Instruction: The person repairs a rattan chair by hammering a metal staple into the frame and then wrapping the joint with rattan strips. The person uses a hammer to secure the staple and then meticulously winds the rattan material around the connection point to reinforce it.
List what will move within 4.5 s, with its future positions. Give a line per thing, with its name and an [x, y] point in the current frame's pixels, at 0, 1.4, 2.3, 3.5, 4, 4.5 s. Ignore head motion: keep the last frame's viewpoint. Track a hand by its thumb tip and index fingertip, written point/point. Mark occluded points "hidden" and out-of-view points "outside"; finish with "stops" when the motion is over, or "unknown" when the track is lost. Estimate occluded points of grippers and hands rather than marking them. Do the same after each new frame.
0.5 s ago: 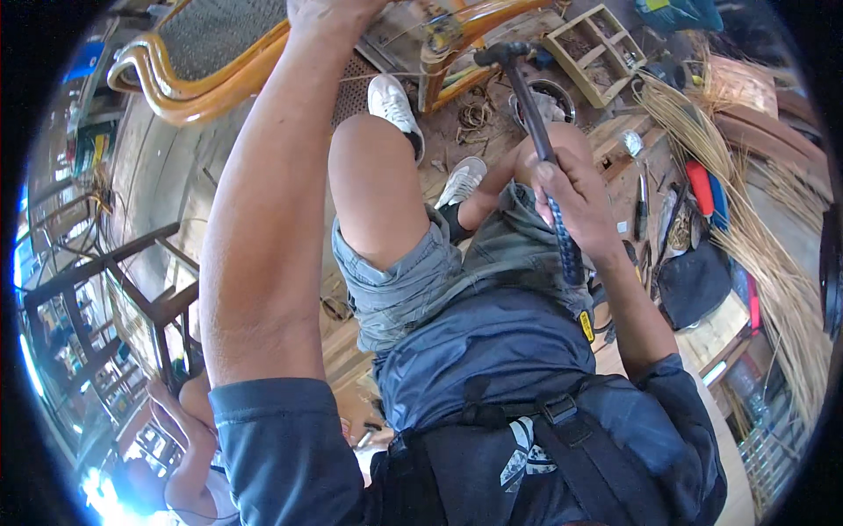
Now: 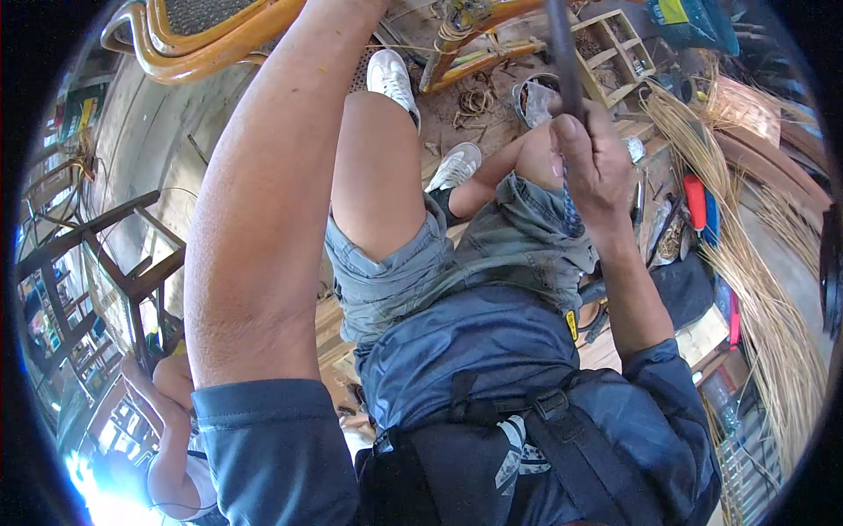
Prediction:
dark hammer with wrapped handle: [570, 95] [551, 94] [641, 180] [613, 213] [608, 181] [563, 102]
honey-colored rattan chair: [296, 20] [308, 13] outside outside outside [292, 16]
right hand: [562, 118]/[556, 108] [538, 108]/[552, 116] [634, 188]/[635, 181] [611, 220]/[613, 217] [604, 198]/[595, 173] [571, 126]/[568, 145]

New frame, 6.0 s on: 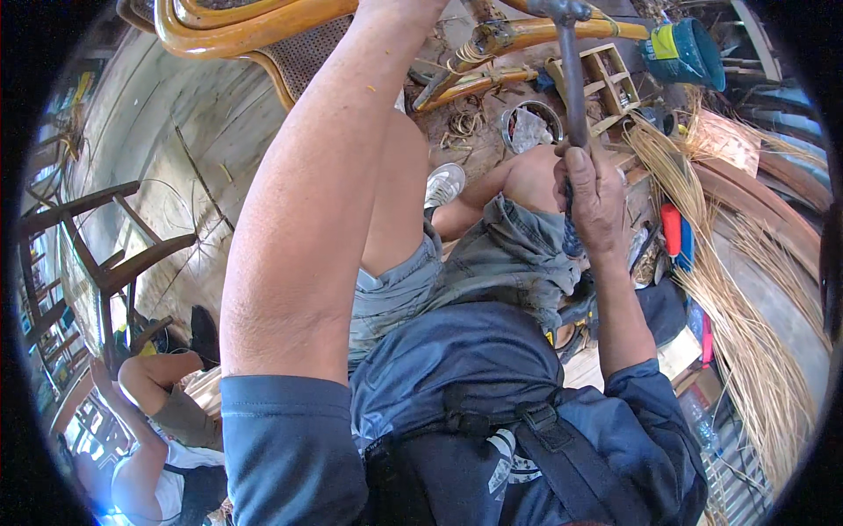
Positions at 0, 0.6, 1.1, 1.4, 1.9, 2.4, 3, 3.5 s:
dark hammer with wrapped handle: [577, 121] [548, 126] [548, 133] [562, 154] [622, 258] [618, 266] [637, 264] [644, 276]
honey-colored rattan chair: [329, 20] [340, 1] outside outside outside outside outside outside
right hand: [566, 146]/[561, 171] [544, 148]/[551, 173] [538, 160]/[539, 175] [550, 177]/[549, 184] [614, 265]/[615, 266] [608, 274]/[615, 273] [624, 267]/[633, 263] [601, 234]/[601, 229]

